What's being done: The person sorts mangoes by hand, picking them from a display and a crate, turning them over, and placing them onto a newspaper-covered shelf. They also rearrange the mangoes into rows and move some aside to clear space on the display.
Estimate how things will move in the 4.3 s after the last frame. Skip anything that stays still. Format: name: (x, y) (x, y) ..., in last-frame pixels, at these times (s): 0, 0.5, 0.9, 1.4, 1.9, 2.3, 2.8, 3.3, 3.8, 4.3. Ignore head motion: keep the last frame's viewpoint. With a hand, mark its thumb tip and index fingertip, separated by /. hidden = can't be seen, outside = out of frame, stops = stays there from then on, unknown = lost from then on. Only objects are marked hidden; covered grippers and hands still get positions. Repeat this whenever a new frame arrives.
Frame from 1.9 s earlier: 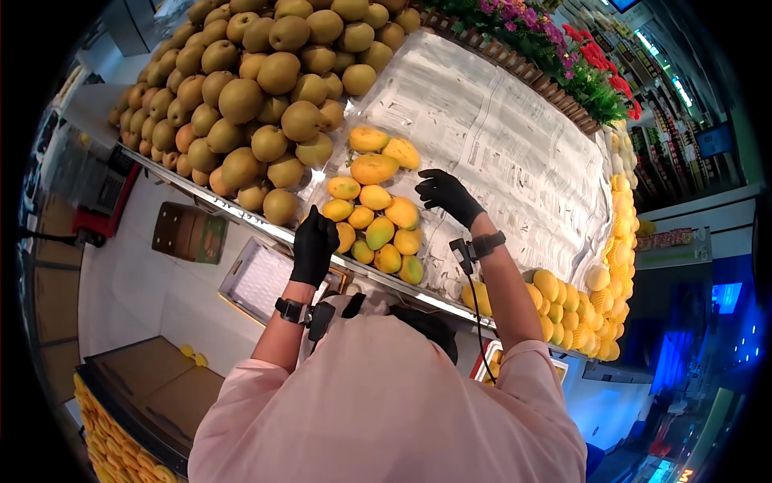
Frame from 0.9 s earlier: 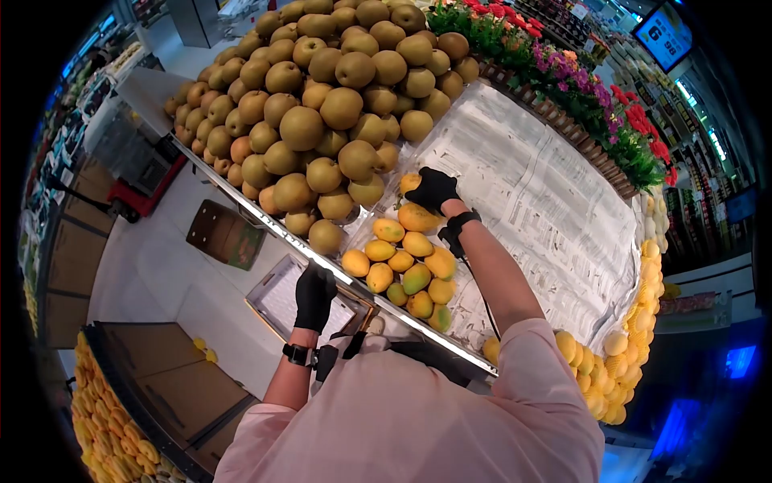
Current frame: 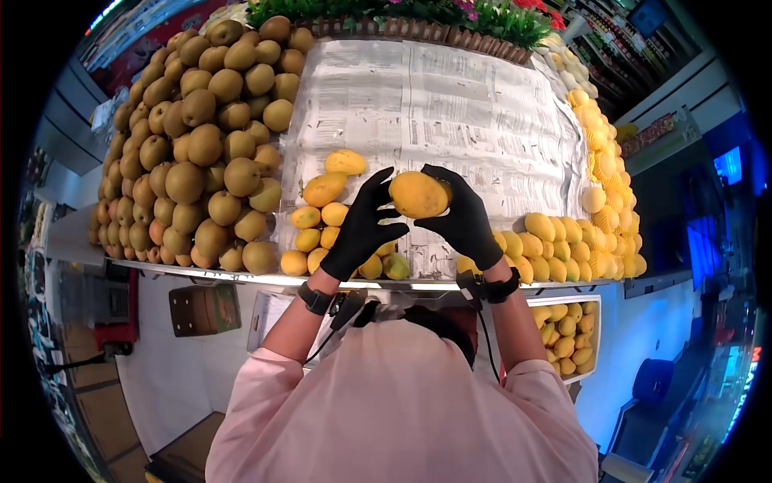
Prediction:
yellow mango with dark specks: (419, 194) (434, 217) (442, 213) (433, 222) (470, 261) (537, 227) (519, 219) stops
left hand: (404, 228)/(391, 174) (413, 220)/(418, 201) (394, 207)/(419, 228) (416, 226)/(417, 217) (447, 264)/(446, 248) (439, 245)/(440, 236) (418, 243)/(420, 234) (420, 239)/(423, 231) (402, 238)/(408, 243) (374, 232)/(383, 238)
right hand: (418, 220)/(432, 169) (440, 237)/(447, 195) (470, 205)/(449, 206) (465, 219)/(447, 216) (472, 266)/(468, 248) (530, 224)/(538, 223) (510, 216)/(524, 218) (521, 229)/(534, 223) (542, 248)/(540, 253) (529, 225)/(525, 217)

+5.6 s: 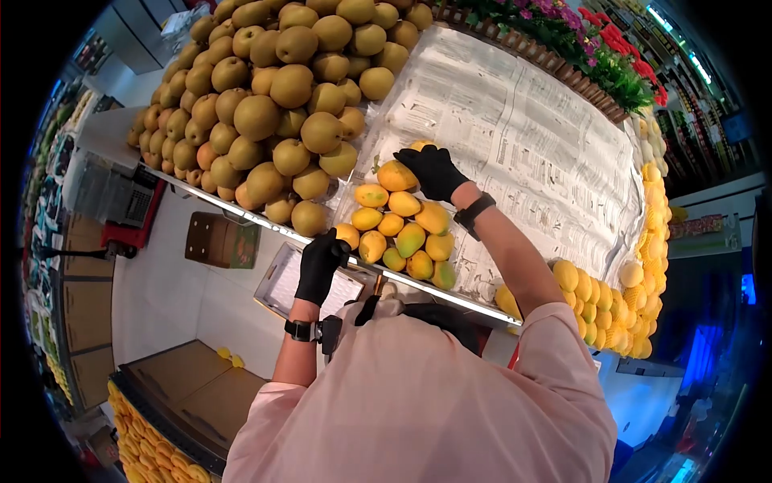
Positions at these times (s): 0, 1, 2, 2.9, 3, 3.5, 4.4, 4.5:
large orange-yellow mango: (397, 176) (451, 185) (482, 247) (503, 263) (516, 273) (566, 279) (554, 265) (553, 264)
left hand: (330, 230)/(334, 250) (349, 219)/(357, 236) (477, 243)/(484, 236) (489, 266)/(495, 263) (491, 282)/(499, 267) (466, 282)/(481, 265) (443, 280)/(458, 267) (440, 284)/(455, 266)
right hand: (422, 179)/(399, 156) (457, 205)/(454, 161) (484, 273)/(514, 231) (497, 277)/(524, 255) (518, 284)/(531, 263) (553, 296)/(568, 275) (565, 269)/(567, 266) (573, 281)/(575, 277)

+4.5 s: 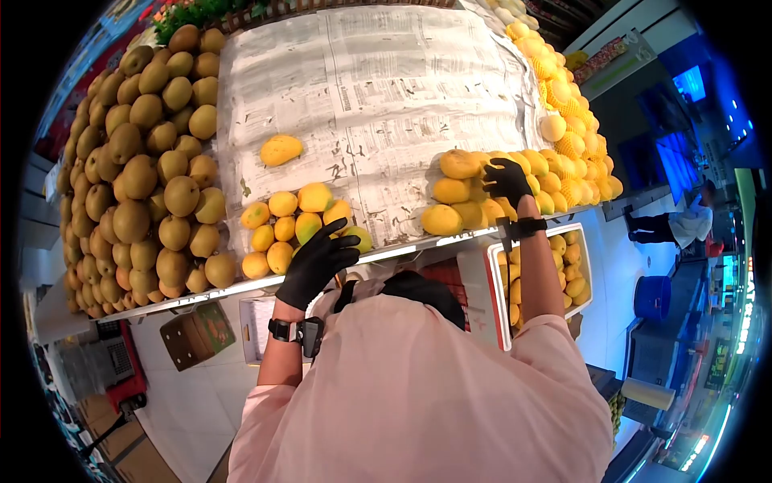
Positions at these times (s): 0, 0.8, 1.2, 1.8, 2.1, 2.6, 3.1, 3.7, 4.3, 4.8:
yellow pointed mango: (281, 150) (281, 150) (281, 150) (281, 150) (281, 150) (284, 149) (288, 158) (357, 160) (495, 228) (505, 243)
left hand: (342, 252)/(347, 227) (276, 221)/(274, 244) (232, 236)/(238, 240) (259, 222)/(255, 211) (260, 171)/(251, 159) (288, 149)/(282, 147) (292, 167)/(282, 156) (351, 157)/(357, 154) (495, 252)/(487, 209) (502, 266)/(490, 229)
right hand: (485, 166)/(488, 162) (492, 216)/(489, 224) (448, 199)/(443, 200) (411, 221)/(407, 220) (420, 221)/(416, 219) (434, 220)/(430, 220) (431, 223)/(428, 223) (472, 207)/(463, 202) (513, 231)/(500, 216) (526, 262)/(515, 241)

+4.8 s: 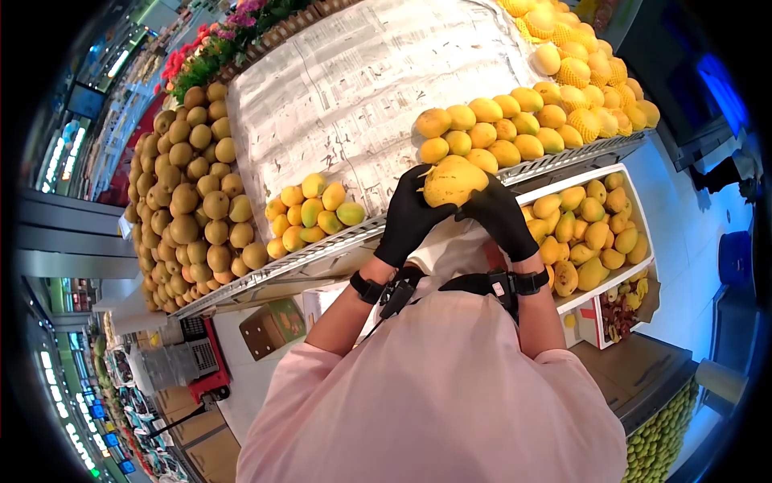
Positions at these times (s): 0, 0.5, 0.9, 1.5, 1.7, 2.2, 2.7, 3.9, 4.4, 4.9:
yellow pointed mango: (455, 182) (452, 185) (464, 223) (425, 206) (408, 192) (386, 188) (387, 190) (359, 196) stops
left hand: (454, 207)/(432, 171) (462, 219)/(464, 196) (453, 234)/(453, 215) (400, 244)/(401, 233) (369, 247)/(377, 240) (340, 242)/(351, 236) (341, 233)/(353, 228) (294, 235)/(298, 248) (303, 235)/(308, 244) (302, 235)/(308, 243)
right hand: (473, 196)/(465, 177) (470, 193)/(471, 167) (478, 214)/(472, 204) (425, 206)/(430, 196) (404, 199)/(417, 180) (382, 194)/(396, 186) (393, 199)/(409, 186) (341, 219)/(348, 201) (339, 221)/(343, 204) (332, 208)/(344, 181)

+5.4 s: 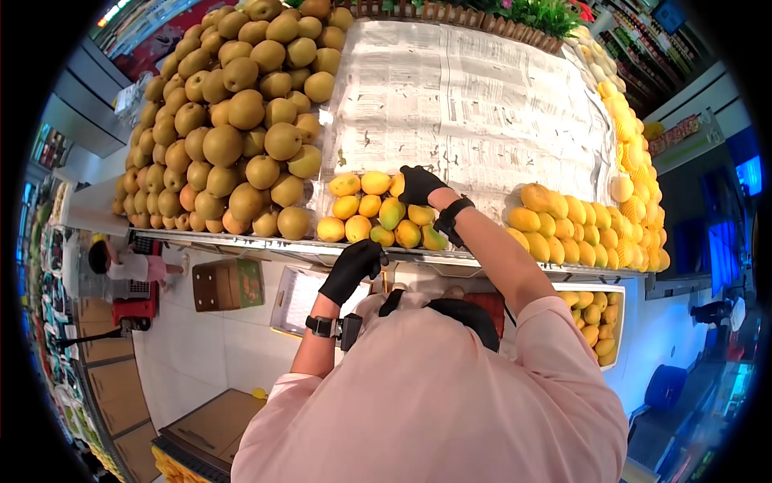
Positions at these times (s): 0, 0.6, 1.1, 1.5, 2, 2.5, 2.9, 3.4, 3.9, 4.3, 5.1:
yellow mango with green tinge: (403, 186) (408, 188) (429, 180) (457, 198) (477, 196) (466, 207) (451, 193) (468, 259) (516, 211) (499, 215) (502, 214)
left hand: (376, 247)/(382, 257) (372, 242)/(376, 255) (383, 225)/(388, 237) (427, 196)/(437, 195) (443, 191)/(452, 179) (455, 233)/(452, 176) (429, 188)/(456, 204) (461, 277)/(466, 242) (442, 261)/(448, 233) (423, 257)/(429, 235) (391, 226)/(397, 218)
right hand: (400, 199)/(403, 175) (404, 188)/(420, 188) (439, 201)/(434, 173) (461, 223)/(462, 192) (487, 208)/(484, 188) (472, 230)/(489, 189) (494, 220)/(496, 192) (479, 259)/(471, 250) (513, 210)/(520, 208) (491, 212)/(504, 219) (536, 224)/(536, 233)

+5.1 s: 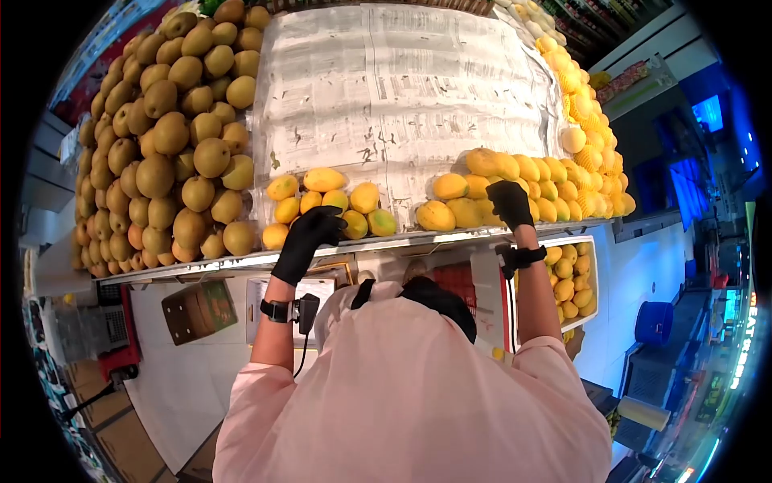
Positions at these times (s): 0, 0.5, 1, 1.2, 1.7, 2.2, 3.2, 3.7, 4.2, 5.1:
smooth golden mango: (364, 198) (364, 198) (362, 196) (364, 185) (373, 176) (402, 174) (464, 177) (515, 185) (561, 232) (548, 237)
left hand: (332, 222)/(338, 212) (292, 217)/(304, 225) (279, 240)/(289, 244) (277, 241)/(287, 245) (293, 235)/(303, 240) (344, 213)/(348, 198) (432, 171)/(451, 192) (512, 204)/(494, 173) (542, 243)/(560, 208) (547, 245)/(534, 226)
right hand: (487, 189)/(488, 199) (421, 198)/(418, 192) (364, 207)/(354, 186) (364, 192)/(360, 172) (374, 189)/(367, 168) (426, 171)/(405, 174) (490, 189)/(478, 174) (533, 207)/(525, 184) (566, 251)/(572, 216) (562, 264)/(561, 233)

